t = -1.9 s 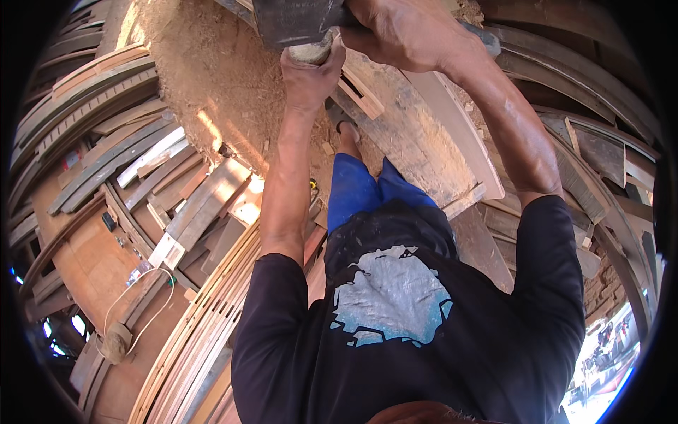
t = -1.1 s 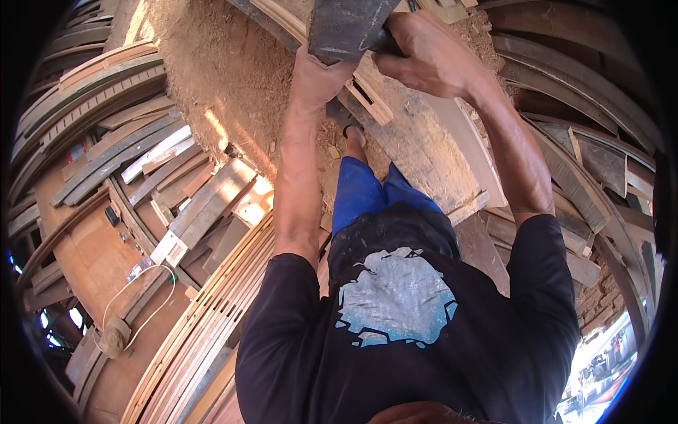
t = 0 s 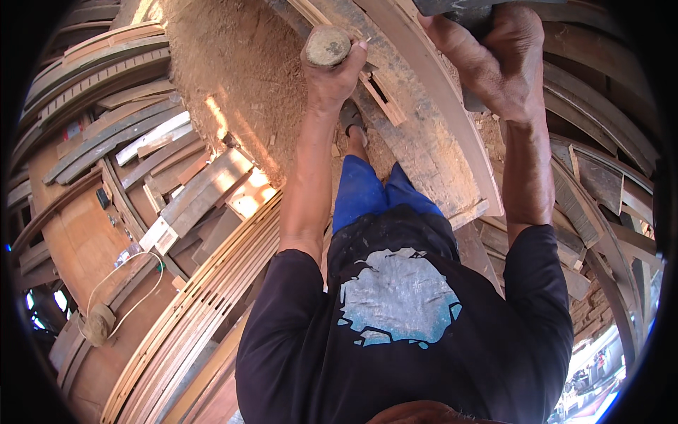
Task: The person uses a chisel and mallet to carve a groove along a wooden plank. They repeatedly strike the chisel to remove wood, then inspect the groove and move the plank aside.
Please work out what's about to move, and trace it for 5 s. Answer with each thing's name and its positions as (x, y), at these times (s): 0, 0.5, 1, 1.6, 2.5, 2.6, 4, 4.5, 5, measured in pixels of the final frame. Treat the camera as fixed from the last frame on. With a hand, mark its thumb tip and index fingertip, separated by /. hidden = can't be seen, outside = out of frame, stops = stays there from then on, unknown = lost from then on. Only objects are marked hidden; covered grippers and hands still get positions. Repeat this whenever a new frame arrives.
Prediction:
wooden-handled chisel: (327, 51) (343, 61) (326, 64) (335, 102) (367, 46) (368, 48) (334, 55) (345, 49) (343, 49)
steel hatchet-style mallet with dark handle: (475, 15) (451, 16) (402, 44) (483, 110) (583, 97) (581, 96) (452, 165) (464, 155) (471, 150)
long grooved wooden plank with slot: (310, 13) (310, 13) (310, 13) (310, 13) (310, 13) (310, 13) outside outside outside
left hand: (361, 45)/(349, 39) (377, 56)/(364, 49) (366, 65)/(356, 52) (357, 102)/(343, 71) (395, 47)/(376, 35) (395, 49)/(376, 37) (352, 66)/(329, 31) (357, 60)/(345, 37) (355, 61)/(345, 40)
right hand: (435, 19)/outside (401, 40)/outside (412, 78)/(419, 63) (460, 131)/(467, 133) (529, 102)/(536, 85) (525, 101)/(531, 84) (430, 143)/(438, 140) (447, 135)/(451, 137) (451, 127)/(454, 130)

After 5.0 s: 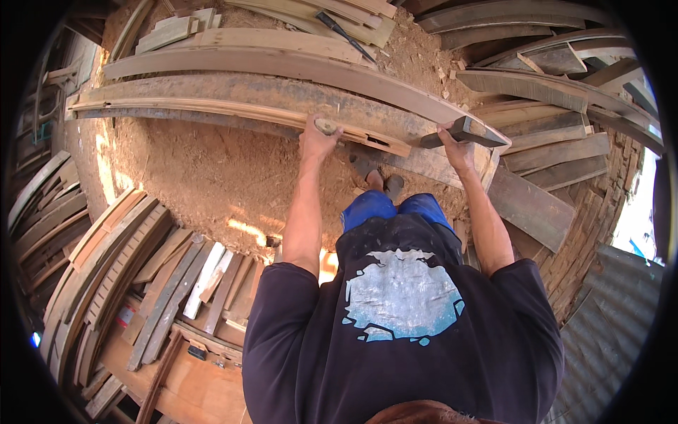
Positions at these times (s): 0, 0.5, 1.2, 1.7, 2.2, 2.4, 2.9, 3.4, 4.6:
wooden-handled chisel: (324, 126) (324, 124) (322, 122) (324, 147) (326, 139) (325, 139) (320, 135) (355, 143) (332, 180)
steel hatchet-style mallet with dark handle: (462, 132) (456, 186) (466, 198) (438, 131) (298, 70) (281, 69) (354, 63) (462, 73) (461, 114)
long grooved wooden plank with slot: (233, 109) (227, 109) (227, 112) (213, 117) (224, 122) (236, 122) (253, 121) (275, 117) (278, 121)
left hand: (341, 130)/(319, 118) (341, 128)/(318, 113) (340, 128)/(317, 113) (348, 124)/(324, 109) (348, 125)/(324, 111) (346, 123)/(322, 110) (342, 125)/(316, 111) (374, 139)/(329, 137) (344, 167)/(328, 173)
right hand: (439, 128)/(442, 128) (447, 206)/(450, 199) (452, 231)/(451, 212) (426, 169)/(422, 150) (307, 104)/(301, 96) (290, 101)/(281, 94) (354, 104)/(344, 87) (453, 111)/(444, 98) (462, 149)/(457, 140)

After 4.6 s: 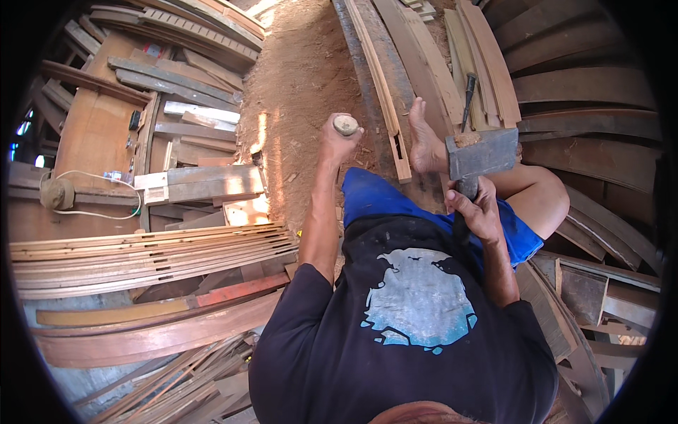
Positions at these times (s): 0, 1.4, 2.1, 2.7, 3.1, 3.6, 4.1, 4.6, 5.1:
wooden-handled chisel: (345, 126) (411, 100) (423, 115) (394, 114) (398, 119) (406, 97) (419, 102) (421, 110) (399, 114)
steel hatchet-style mallet with dark handle: (476, 166) (539, 104) (450, 85) (476, 50) (431, 77) (520, 67) (503, 65) (452, 76) (463, 63)
left hand: (362, 131)/(349, 121) (431, 107)/(421, 94) (440, 112)/(437, 99) (416, 120)/(414, 112) (416, 124)/(412, 110) (424, 107)/(419, 89) (432, 109)/(429, 95) (432, 120)/(429, 112) (417, 122)/(414, 115)
right hand: (447, 193)/(451, 189) (499, 124)/(502, 117) (457, 119)/(463, 104) (457, 93)/(462, 73) (437, 120)/(435, 100) (488, 95)/(495, 92) (474, 100)/(481, 95) (457, 110)/(461, 102) (445, 109)/(446, 92)

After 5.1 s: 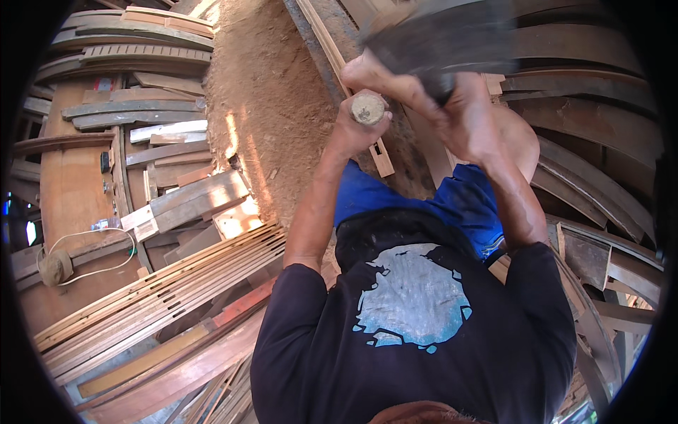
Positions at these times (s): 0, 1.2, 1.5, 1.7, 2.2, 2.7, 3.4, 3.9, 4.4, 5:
wooden-handled chisel: (368, 109) (397, 105) (380, 106) (373, 123) (372, 147) (432, 156) (405, 153) (397, 157) (400, 154) (364, 132)
steel hatchet-style mallet with dark handle: (441, 55) (423, 83) (472, 57) (408, 105) (417, 171) (465, 235) (465, 235) (465, 235) (436, 200) (412, 174)
left hand: (390, 114)/(385, 107) (411, 106)/(405, 91) (400, 116)/(395, 104) (392, 125)/(387, 113) (404, 127)/(388, 113) (451, 174)/(468, 157) (360, 109)/(362, 113) (363, 142)/(353, 97) (374, 131)/(350, 91) (402, 138)/(392, 117)
right hand: (422, 105)/(419, 82) (443, 108)/(445, 93) (435, 103)/(441, 86) (424, 138)/(424, 119) (409, 188)/(422, 185) (434, 145)/(412, 140) (400, 162)/(397, 141) (393, 174)/(392, 167) (401, 163)/(393, 163) (412, 165)/(419, 162)

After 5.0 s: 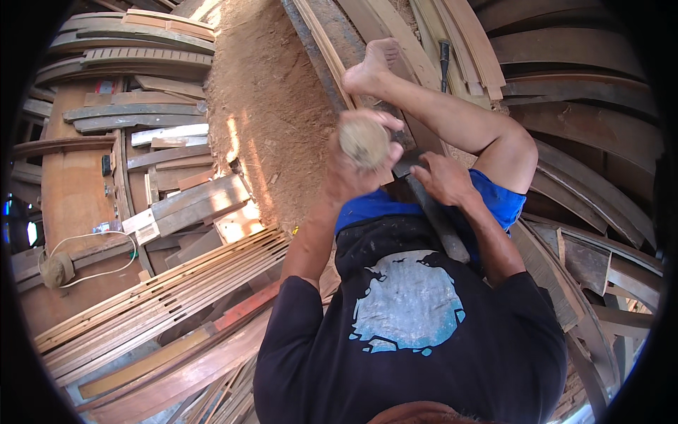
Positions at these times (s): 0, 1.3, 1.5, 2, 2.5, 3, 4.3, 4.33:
wooden-handled chisel: (363, 143) (374, 90) (376, 92) (366, 114) (365, 127) (372, 94) (361, 118) (354, 110)
steel hatchet-style mallet with dark handle: (413, 182) (541, 113) (545, 106) (425, 85) (409, 101) (549, 86) (408, 90) (409, 86)
left hand: (403, 149)/(392, 127) (394, 97)/(386, 74) (396, 98)/(386, 82) (387, 119)/(383, 103) (389, 134)/(381, 113) (395, 100)/(387, 84) (384, 120)/(378, 111) (383, 113)/(377, 106)
right hand: (413, 172)/(420, 169) (485, 138)/(493, 124) (488, 134)/(495, 117) (431, 128)/(429, 105) (414, 144)/(414, 123) (496, 106)/(501, 101) (412, 137)/(409, 113) (408, 139)/(407, 115)

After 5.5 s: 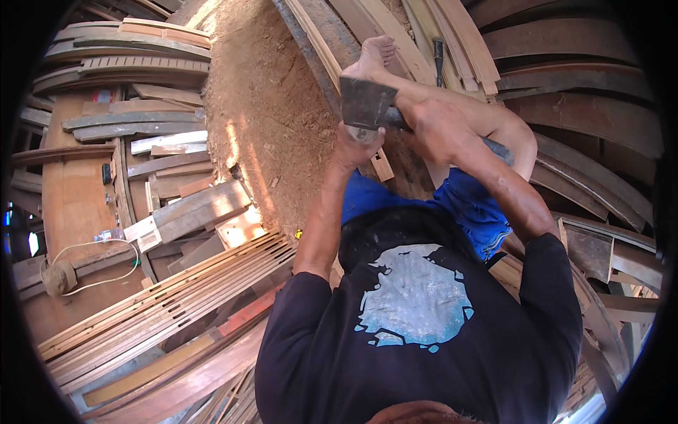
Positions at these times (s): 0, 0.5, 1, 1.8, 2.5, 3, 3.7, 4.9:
wooden-handled chisel: (361, 131) (358, 96) (375, 94) (385, 111) (363, 127) (361, 121) (392, 111) (367, 132)
steel hatchet-style mallet with dark handle: (381, 108) (465, 85) (502, 66) (437, 67) (410, 72) (416, 80) (431, 74) (381, 105)
left hand: (382, 130)/(376, 115) (377, 99)/(371, 83) (395, 98)/(384, 88) (404, 119)/(401, 104) (383, 131)/(377, 123) (383, 122)/(375, 116) (409, 117)/(405, 102) (392, 128)/(383, 113)
right hand: (412, 132)/(404, 113) (437, 140)/(439, 111) (460, 106)/(471, 93) (429, 107)/(433, 88) (417, 118)/(413, 95) (418, 132)/(410, 104) (435, 120)/(437, 103) (418, 127)/(411, 111)

